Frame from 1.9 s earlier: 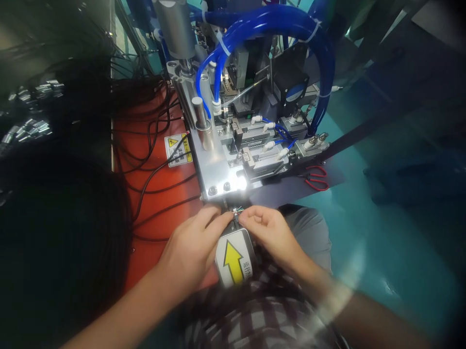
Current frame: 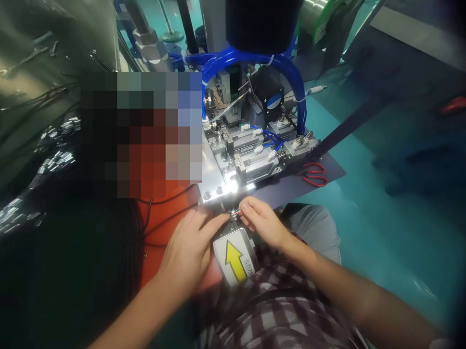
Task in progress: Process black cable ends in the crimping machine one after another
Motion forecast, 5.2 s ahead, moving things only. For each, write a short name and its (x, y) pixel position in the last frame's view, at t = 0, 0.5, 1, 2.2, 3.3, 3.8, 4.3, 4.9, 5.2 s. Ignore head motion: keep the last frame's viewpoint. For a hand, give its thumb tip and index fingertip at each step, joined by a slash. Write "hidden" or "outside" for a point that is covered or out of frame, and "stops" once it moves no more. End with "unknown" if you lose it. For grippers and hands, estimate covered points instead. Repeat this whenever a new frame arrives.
black cable: (229, 216) (204, 228) (198, 231) (187, 205) (175, 221) stops
left hand: (210, 228)/(227, 217) (192, 237)/(204, 227) (173, 246)/(194, 234) (173, 211)/(182, 210) (109, 220)/(102, 201) (135, 210)/(107, 195) (98, 225)/(81, 209) (16, 256)/outside (55, 246)/(30, 242)
right hand: (241, 202)/(244, 217) (236, 206)/(244, 218) (237, 207)/(244, 218) (265, 256)/(273, 266) outside outside outside outside outside

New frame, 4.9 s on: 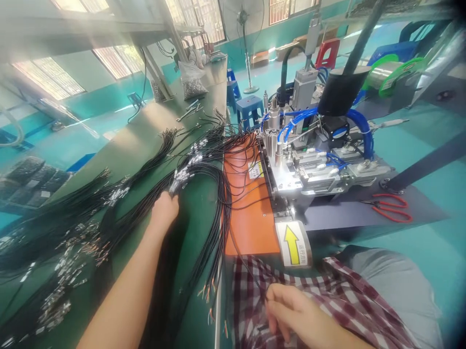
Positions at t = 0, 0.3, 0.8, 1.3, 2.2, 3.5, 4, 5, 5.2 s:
black cable: (264, 293) (260, 290) (293, 267) (300, 221) (285, 216) (288, 223) stops
left hand: (178, 197)/(172, 193) (192, 197)/(184, 192) (295, 270)/(301, 280) (302, 224)/(301, 230) (289, 217)/(286, 220) (289, 222)/(292, 229) (292, 222)/(290, 229) (292, 218)/(291, 219) (292, 219)/(293, 222)
right hand: (263, 302)/(274, 316) (261, 299)/(269, 312) (302, 269)/(301, 254) (308, 224)/(300, 221) (296, 216)/(293, 214) (295, 232)/(304, 235) (295, 225)/(294, 226) (292, 222)/(297, 227) (293, 224)/(296, 230)

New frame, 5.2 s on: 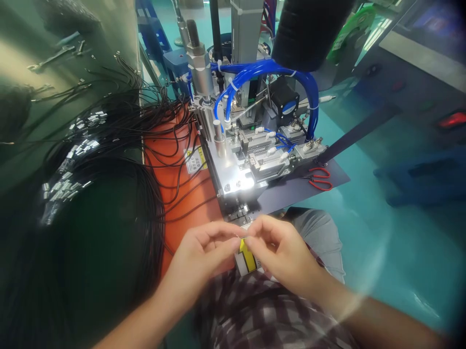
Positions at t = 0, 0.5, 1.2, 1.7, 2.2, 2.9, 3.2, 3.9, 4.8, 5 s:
black cable: (242, 237) (245, 244) (240, 231) (244, 219) (242, 222) (242, 228) stops
left hand: (245, 240)/(247, 238) (250, 248)/(250, 245) (242, 231)/(238, 241) (249, 218)/(244, 225) (248, 223)/(242, 231) (248, 224)/(241, 234) stops
right hand: (247, 240)/(252, 249) (256, 248)/(255, 247) (247, 228)/(246, 230) (246, 218)/(251, 223) (253, 219)/(246, 218) (245, 224)/(248, 230) (248, 226)/(248, 233) (248, 217)/(251, 229) (244, 225)/(249, 235) (245, 224)/(249, 233)

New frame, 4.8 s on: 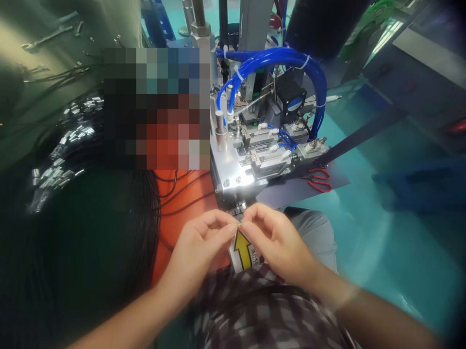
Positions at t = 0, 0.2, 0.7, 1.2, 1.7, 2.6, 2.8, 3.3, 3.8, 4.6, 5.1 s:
black cable: (239, 225) (240, 227) (239, 227) (240, 226) (240, 228) (239, 214) (241, 209) (241, 206) stops
left hand: (240, 222)/(236, 233) (243, 224)/(238, 235) (244, 227)/(240, 236) (244, 227)/(239, 236) (247, 231)/(242, 242) (232, 221)/(240, 217) (231, 219)/(241, 213) (226, 217)/(241, 206) stops
right hand: (241, 222)/(246, 233) (242, 222)/(246, 231) (242, 222)/(245, 231) (248, 218)/(256, 237) (244, 227)/(256, 243) (249, 204)/(258, 216) (250, 202)/(257, 213) (249, 200)/(255, 210) stops

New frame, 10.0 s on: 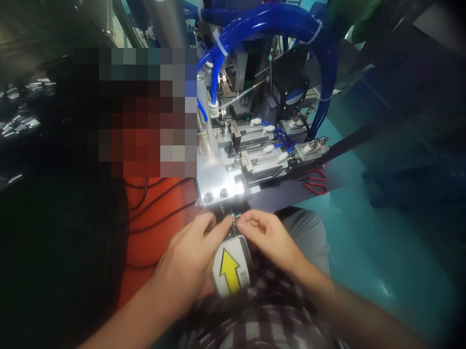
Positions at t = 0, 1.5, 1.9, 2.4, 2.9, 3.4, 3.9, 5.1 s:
black cable: (232, 220) (228, 220) (227, 222) (227, 222) (229, 219) (228, 219) (217, 228) (176, 244)
left hand: (216, 237)/(232, 218) (211, 236)/(225, 222) (208, 236)/(224, 223) (211, 235)/(228, 223) (209, 234)/(227, 220) (209, 233)/(226, 221) (199, 238)/(218, 229) (153, 257)/(164, 252)
right hand: (235, 221)/(239, 230) (238, 214)/(236, 217) (238, 215)/(237, 220) (234, 212)/(240, 222) (238, 209)/(246, 225) stops

